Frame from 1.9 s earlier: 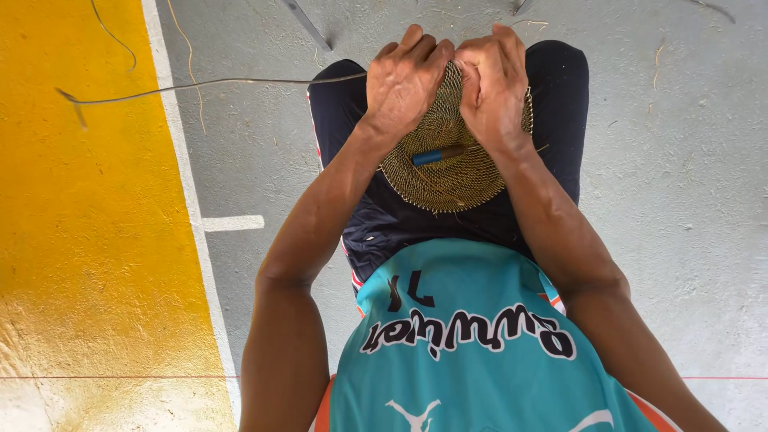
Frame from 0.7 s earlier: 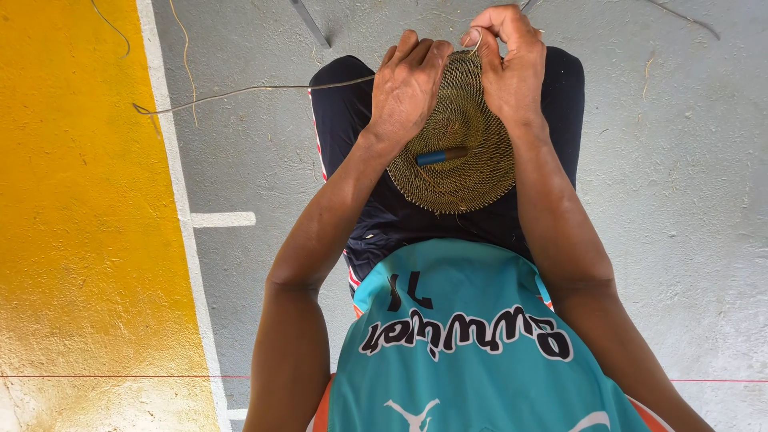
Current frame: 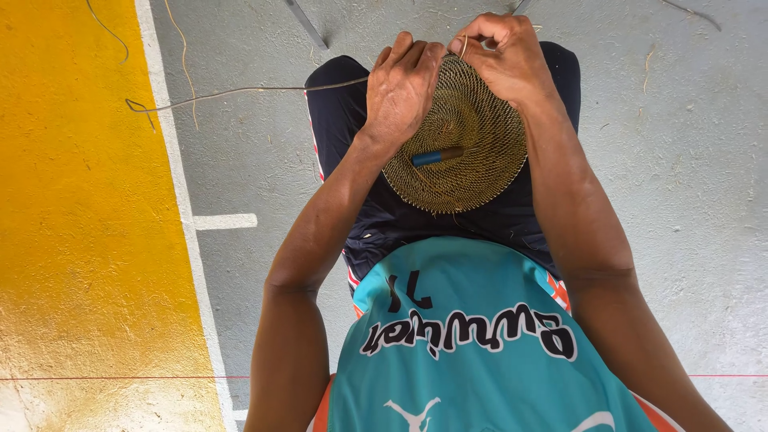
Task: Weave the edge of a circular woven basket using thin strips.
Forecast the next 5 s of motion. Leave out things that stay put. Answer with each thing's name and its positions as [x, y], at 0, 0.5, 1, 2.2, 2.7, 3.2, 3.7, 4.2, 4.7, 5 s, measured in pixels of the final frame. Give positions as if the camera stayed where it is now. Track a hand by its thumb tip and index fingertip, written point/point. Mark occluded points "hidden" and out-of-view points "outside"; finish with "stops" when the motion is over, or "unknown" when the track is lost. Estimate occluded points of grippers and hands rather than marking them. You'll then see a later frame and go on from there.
long dark core strip: [258, 89] [267, 91] [264, 92] [262, 94] [267, 112] [260, 121] [205, 89] [288, 82] [281, 64] [326, 106]
short pale weaving strip: [464, 46] [456, 38] [442, 103] [459, 87] stops
left hand: [441, 58]/[434, 53] [434, 52]/[431, 48] [431, 52]/[428, 52] [424, 81]/[406, 77] [428, 84]/[411, 82] [426, 97]/[423, 94] [412, 72]/[408, 64] [430, 71]/[393, 63] [436, 70]/[408, 65] [437, 88]/[413, 69]
right hand: [452, 43]/[454, 47] [472, 56]/[471, 47] [439, 113]/[448, 120] [463, 64]/[478, 62] [449, 65]/[467, 59] [448, 62]/[471, 60] [458, 75]/[445, 71] [459, 67]/[451, 63] stops

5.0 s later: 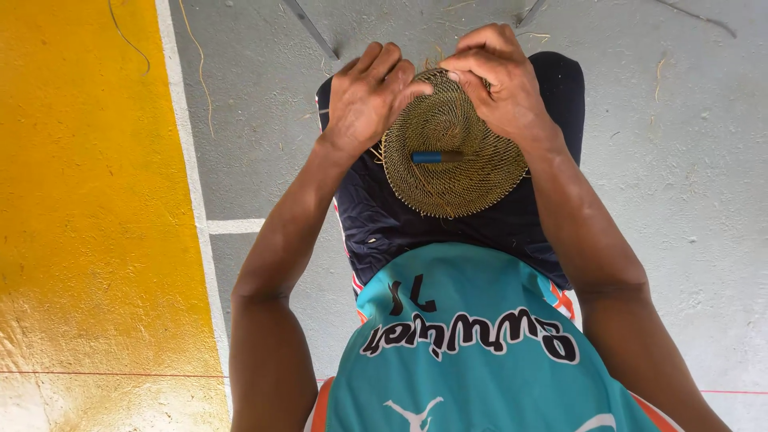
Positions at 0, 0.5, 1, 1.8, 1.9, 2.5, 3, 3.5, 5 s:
long dark core strip: [322, 112] [320, 115] [281, 124] [291, 122] [285, 126] [279, 88] [264, 90] [267, 99] [271, 98]
short pale weaving strip: [449, 91] [449, 91] [449, 91] [449, 91] [449, 91] [451, 76] [465, 23] [453, 41] [453, 50]
left hand: [430, 92]/[405, 74] [429, 91]/[417, 64] [431, 82]/[406, 70] [435, 82]/[425, 66] [429, 84]/[425, 81] [433, 66]/[444, 48] [433, 70]/[439, 57] [419, 61]/[430, 46] [427, 65]/[442, 41]
right hand: [449, 71]/[442, 66] [482, 83]/[484, 67] [466, 78]/[459, 69] [466, 73]/[471, 68] [467, 71]/[471, 71] [454, 78]/[462, 57] [461, 30]/outside [454, 29]/[449, 25] [458, 48]/[455, 48]

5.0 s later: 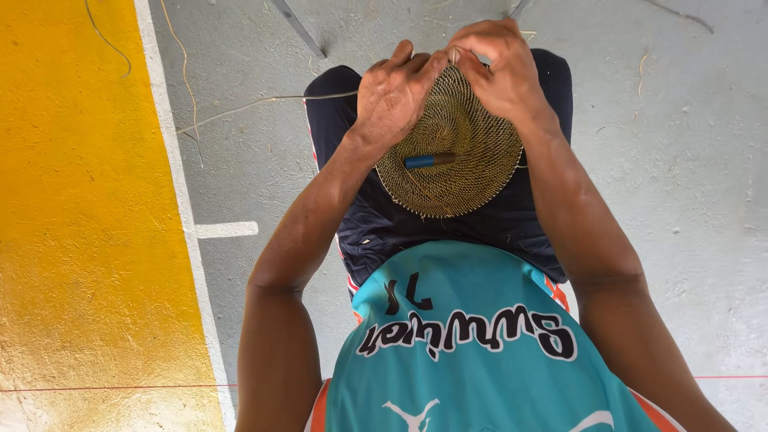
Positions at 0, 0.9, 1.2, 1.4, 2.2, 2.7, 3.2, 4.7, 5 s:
long dark core strip: [270, 100] [274, 95] [267, 101] [276, 115] [275, 113] [278, 119] [279, 117] [277, 108] [277, 103]
short pale weaving strip: [455, 55] [449, 76] [457, 52] [443, 55] [444, 52] [444, 52] [444, 55] hidden hidden
left hand: [426, 70]/[442, 47] [426, 64]/[431, 47] [425, 69]/[427, 54] [411, 75]/[422, 56] [427, 64]/[426, 48] [421, 67]/[428, 47] [423, 71]/[424, 51] [421, 62]/[429, 32] [417, 57]/[425, 29]
right hand: [457, 54]/[455, 54] [447, 79]/[452, 71] [454, 47]/[462, 50] [448, 48]/[459, 47] [443, 46]/[441, 43] [441, 44]/[442, 42] [442, 52]/[439, 47] [434, 64]/[437, 56] [437, 90]/[443, 95]

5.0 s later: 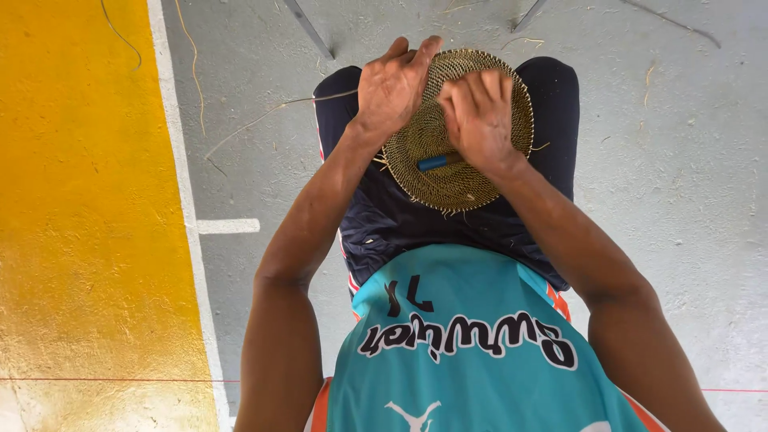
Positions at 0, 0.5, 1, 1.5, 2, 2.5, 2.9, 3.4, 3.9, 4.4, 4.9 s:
blue-handled awl: [443, 161] [443, 161] [443, 161] [443, 161] [443, 161] [443, 161] [443, 161] [443, 161] [439, 157] [474, 19] [466, 21]
long dark core strip: [282, 104] [278, 99] [274, 80] [276, 82] [280, 89] [273, 73] [286, 89] [286, 89] [287, 91] [277, 93] [278, 98]
left hand: [423, 61]/[432, 34] [427, 62]/[433, 34] [428, 60]/[433, 47] [431, 52]/[427, 54] [443, 61]/[434, 57] [429, 63]/[426, 50] [433, 67]/[425, 61] [434, 60]/[426, 63] [435, 63]/[429, 60] [435, 66]/[428, 61] [436, 71]/[430, 62]
right hand: [442, 94]/[448, 99] [446, 79]/[445, 67] [448, 64]/[451, 60] [437, 63]/[443, 63] [456, 51]/[457, 45] [443, 65]/[449, 54] [447, 62]/[452, 58] [453, 18]/[459, 25] [442, 168]/[440, 148] outside/[469, 3] [468, 5]/outside

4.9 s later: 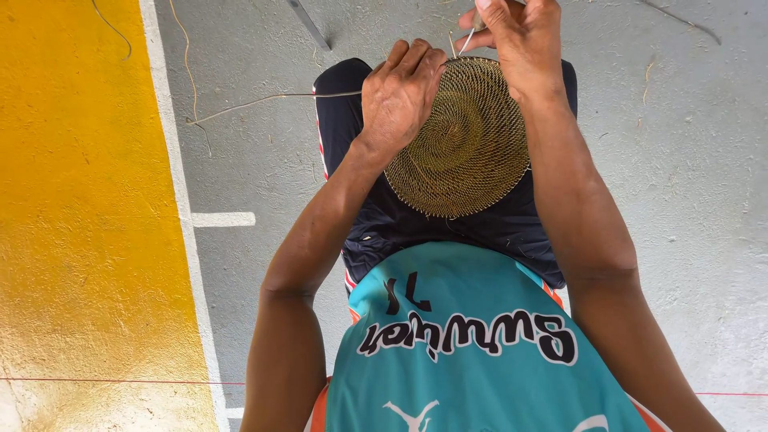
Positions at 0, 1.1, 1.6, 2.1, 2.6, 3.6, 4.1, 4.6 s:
blue-handled awl: [479, 18] [479, 11] [465, 128] [441, 173] stops
long pale weaving strip: hidden hidden hidden hidden [502, 115] [545, 94] [562, 60] [573, 12]
right hand: outside [463, 12]/[473, 5] [462, 149]/[480, 135] [456, 223]/[442, 206] [541, 111]/[529, 110] [483, 60]/[487, 54] [481, 10]/[491, 8] [462, 41]/[465, 49]

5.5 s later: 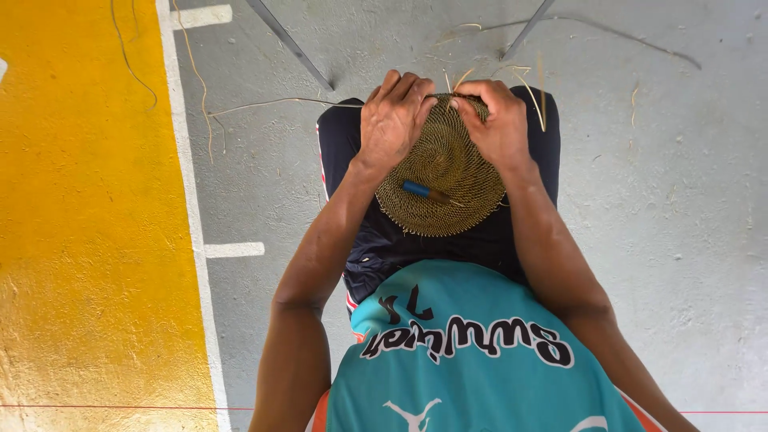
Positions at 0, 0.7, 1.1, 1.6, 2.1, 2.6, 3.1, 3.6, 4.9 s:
long dark core strip: [290, 100] [290, 140] [289, 126] [298, 132] [297, 137] [292, 141] [296, 148] [298, 151] [285, 117]
long pale weaving strip: [528, 86] [525, 62] [479, 60] [442, 128] [479, 204] [490, 218] [480, 142] [475, 179] [483, 144]
left hand: [433, 102]/[427, 90] [438, 100]/[414, 86] [435, 100]/[428, 94] [426, 102]/[444, 84] [428, 107]/[445, 87] [423, 110]/[441, 91] [425, 113]/[437, 93] [427, 117]/[441, 98] [435, 98]/[446, 80]
right hand: [453, 98]/[460, 91] [455, 98]/[457, 90] [451, 106]/[458, 94] [442, 179]/[438, 188] [505, 267]/[521, 281] [552, 321]/[577, 322] [473, 100]/[469, 82] [454, 92]/[458, 88] [470, 96]/[471, 85]

